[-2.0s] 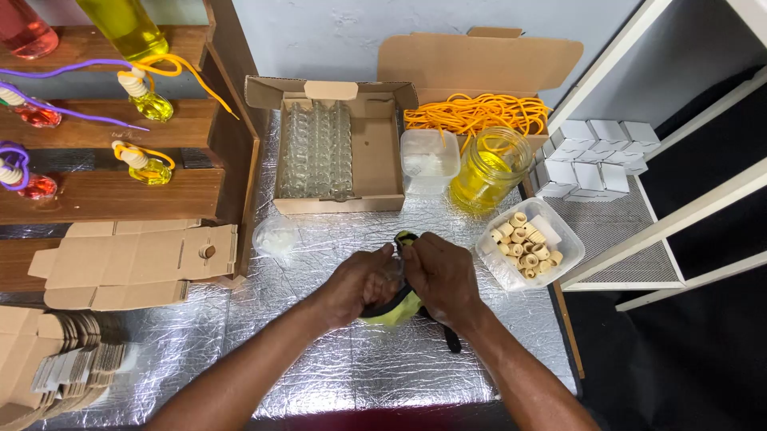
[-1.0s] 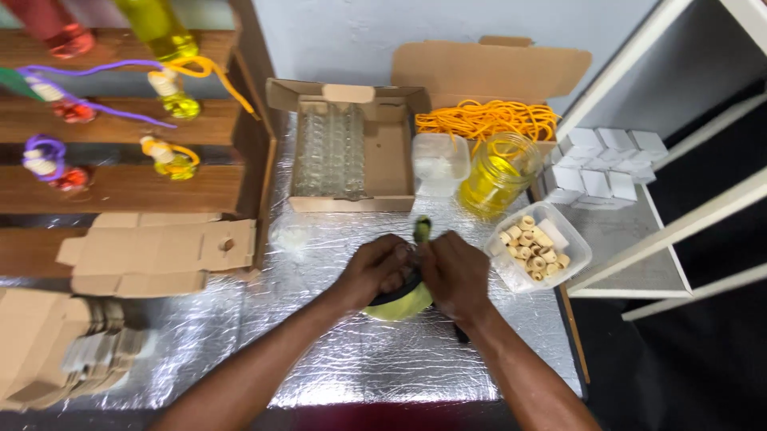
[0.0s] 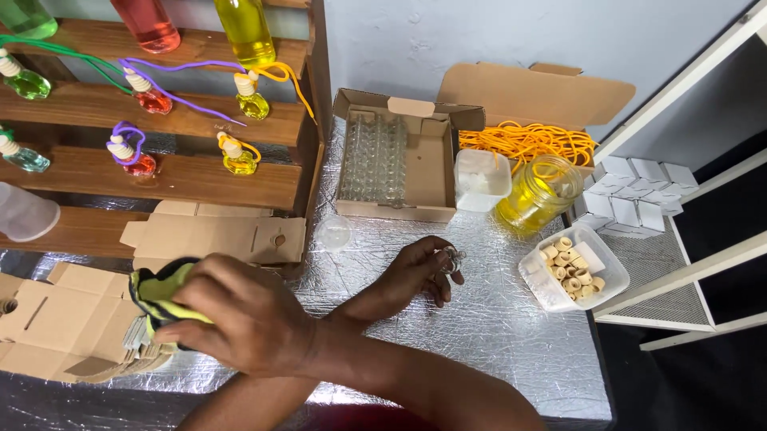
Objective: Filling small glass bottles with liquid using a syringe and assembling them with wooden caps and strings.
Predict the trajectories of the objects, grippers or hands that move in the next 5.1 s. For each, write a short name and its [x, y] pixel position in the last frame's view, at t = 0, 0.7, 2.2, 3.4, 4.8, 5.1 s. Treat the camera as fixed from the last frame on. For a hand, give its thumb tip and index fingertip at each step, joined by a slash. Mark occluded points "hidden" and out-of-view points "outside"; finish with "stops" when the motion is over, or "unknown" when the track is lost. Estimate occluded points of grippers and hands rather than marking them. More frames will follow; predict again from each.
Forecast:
yellow-green and black cloth: [165, 299] [228, 323] stops
small glass bottle: [448, 260] [447, 258] [453, 252] [472, 245] hidden hidden
clear plastic syringe: hidden hidden hidden [581, 155] [559, 174] [556, 175]
clear plastic tub of wooden caps: [573, 267] [571, 264] [548, 259] stops
left hand: [449, 253]/[454, 260] [450, 267]/[444, 249] [461, 260]/[462, 242] [487, 250]/[478, 224] [540, 176]/[541, 167] [546, 176]/[540, 165]
right hand: [162, 337]/[175, 297] [563, 308]/[571, 286] [477, 191]/[473, 193] [589, 162]/[589, 160] [574, 172]/[561, 165] [572, 174]/[563, 176]

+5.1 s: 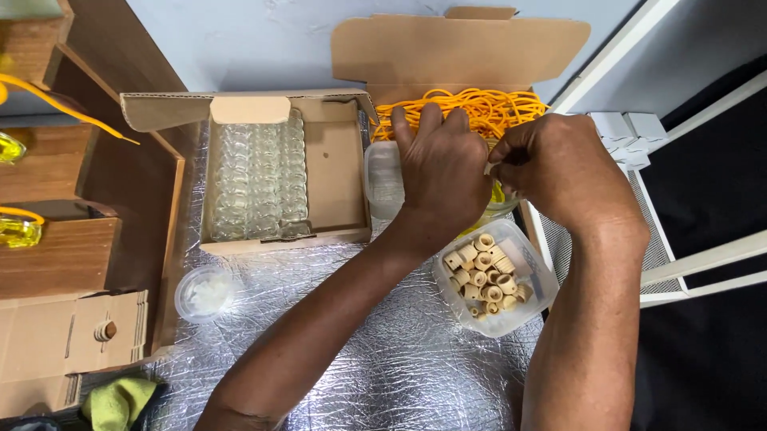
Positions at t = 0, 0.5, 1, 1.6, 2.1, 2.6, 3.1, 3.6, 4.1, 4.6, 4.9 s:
clear plastic syringe: [491, 170] [489, 169] [486, 166] [487, 167] [489, 167] [492, 167] [495, 162] [508, 134] [539, 123] [580, 106] [495, 159]
left hand: [479, 170]/[470, 157] [491, 160]/[466, 165] [493, 156]/[468, 165] [474, 169]/[463, 165] [467, 173]/[464, 163] [470, 171]/[467, 164] [478, 170]/[479, 159] [499, 150]/[485, 157] [530, 139]/[523, 138] [438, 284]/[405, 228] [392, 309]/[375, 259]
right hand: [510, 169]/[500, 172] [507, 177]/[495, 178] [504, 172]/[495, 175] [507, 160]/[509, 171] [514, 152]/[516, 155] [530, 143]/[527, 149] [539, 135]/[527, 133] [500, 158]/[494, 118] [522, 132]/[531, 115] [569, 106]/[588, 62] [483, 167]/[589, 43]

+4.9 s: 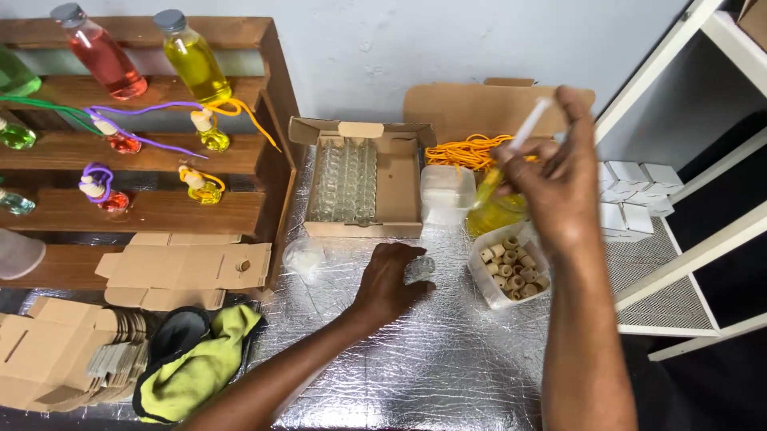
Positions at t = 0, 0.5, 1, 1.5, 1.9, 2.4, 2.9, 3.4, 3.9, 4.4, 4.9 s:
small glass bottle: [421, 268] [396, 267] [393, 276] [394, 277] [395, 276] [396, 275] stops
clear plastic syringe: [508, 153] [435, 222] [432, 226] [434, 226] [431, 227] [427, 228] [427, 227] [440, 221] [427, 229] stops
left hand: [434, 289]/[423, 251] [397, 277]/[398, 265] [406, 280]/[405, 264] [407, 282]/[406, 264] [407, 282]/[406, 265] [407, 282]/[406, 265] [407, 282]/[405, 266] [403, 277]/[399, 256] stops
right hand: [500, 154]/[558, 93] [434, 221]/[473, 185] [429, 231]/[464, 196] [431, 230]/[464, 191] [427, 229]/[460, 194] [424, 231]/[456, 195] [424, 231]/[456, 193] [436, 230]/[479, 191] [420, 239]/[459, 195] stops

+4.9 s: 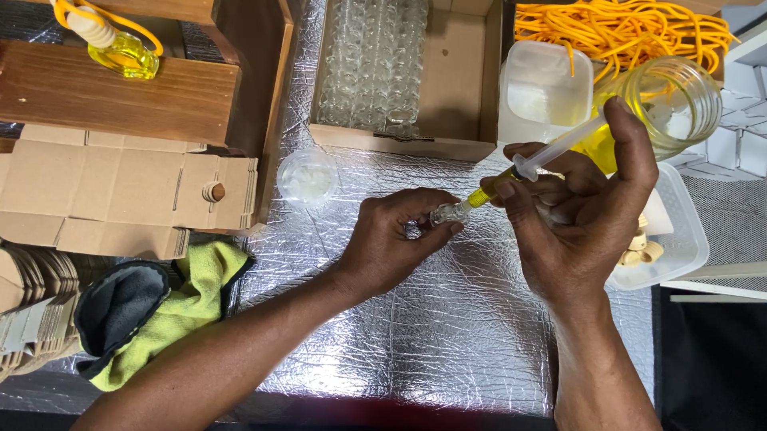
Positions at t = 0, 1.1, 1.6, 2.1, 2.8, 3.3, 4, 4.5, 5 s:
right hand: [496, 181]/[614, 113] [504, 182]/[605, 113] [500, 185]/[601, 111] [501, 185]/[595, 112] [497, 182]/[586, 112] [496, 181]/[580, 114] [502, 181]/[574, 120] [500, 181]/[570, 121] [502, 181]/[563, 123]

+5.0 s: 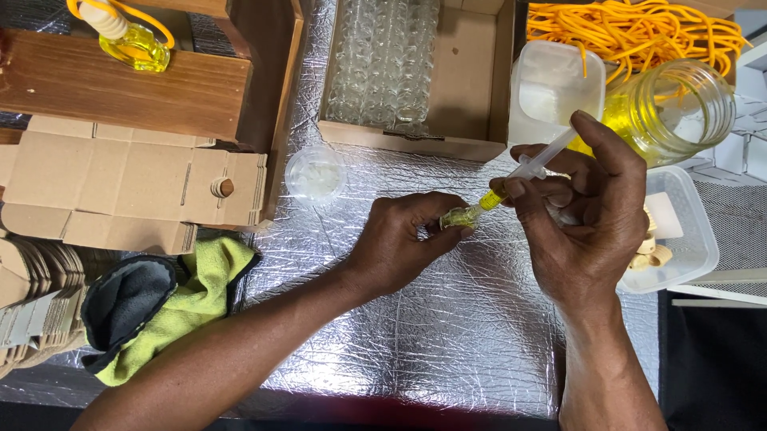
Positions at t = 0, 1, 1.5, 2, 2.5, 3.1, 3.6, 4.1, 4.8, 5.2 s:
small glass bottle: [458, 218] [458, 219] [458, 220] [459, 220] [459, 221] [459, 220] [460, 221] [459, 221] [456, 218] [472, 240]
clear plastic syringe: [527, 171] [524, 172] [522, 173] [522, 172] [520, 174] [515, 177] [512, 180] [507, 186] [602, 172] outside
left hand: [469, 229]/[472, 212] [468, 231]/[472, 210] [467, 231]/[472, 212] [468, 231]/[472, 216] [468, 231]/[472, 212] [468, 231]/[470, 212] [467, 231]/[469, 216] [469, 231]/[471, 216] [463, 229]/[465, 204] [475, 235]/[478, 185]
right hand: [515, 182]/[579, 124] [508, 181]/[569, 132] [509, 180]/[565, 132] [512, 181]/[560, 136] [514, 181]/[555, 143] [516, 181]/[549, 145] [515, 181]/[542, 154] [510, 181]/[531, 159] [609, 171]/[665, 126] outside

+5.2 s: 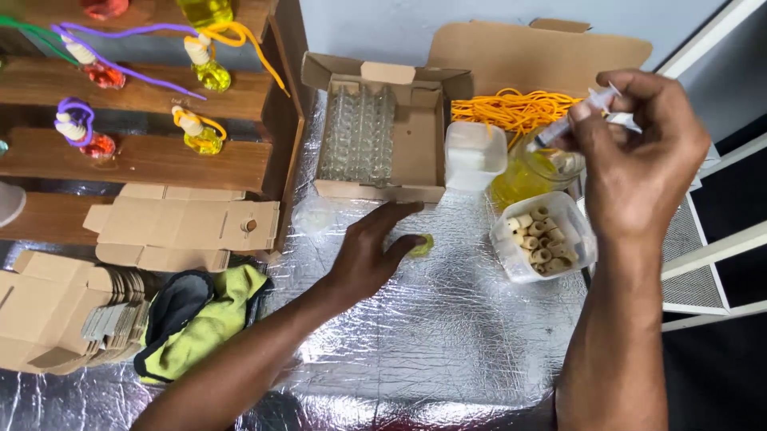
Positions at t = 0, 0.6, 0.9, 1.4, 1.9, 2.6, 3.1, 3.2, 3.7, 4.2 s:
clear plastic syringe: [575, 117] [610, 130] [573, 136] [553, 143] [549, 149] hidden hidden hidden [548, 153] [579, 132]
left hand: [423, 242]/[419, 208] [538, 221]/[538, 205] [561, 156]/[563, 138] [561, 158]/[544, 145] [559, 158]/[538, 149] [537, 155]/[528, 159] [537, 154]/[527, 156] [536, 158]/[527, 156] [535, 160]/[526, 157] [549, 128]/[542, 147]
right hand: [580, 105]/[604, 87] [615, 118]/[631, 115] [587, 138]/[591, 126] [565, 148]/[567, 136] [562, 143]/[562, 141] [545, 152]/[557, 152] [547, 152]/[558, 149] [549, 150]/[562, 152] [550, 140]/[564, 140] [609, 108]/[606, 115]

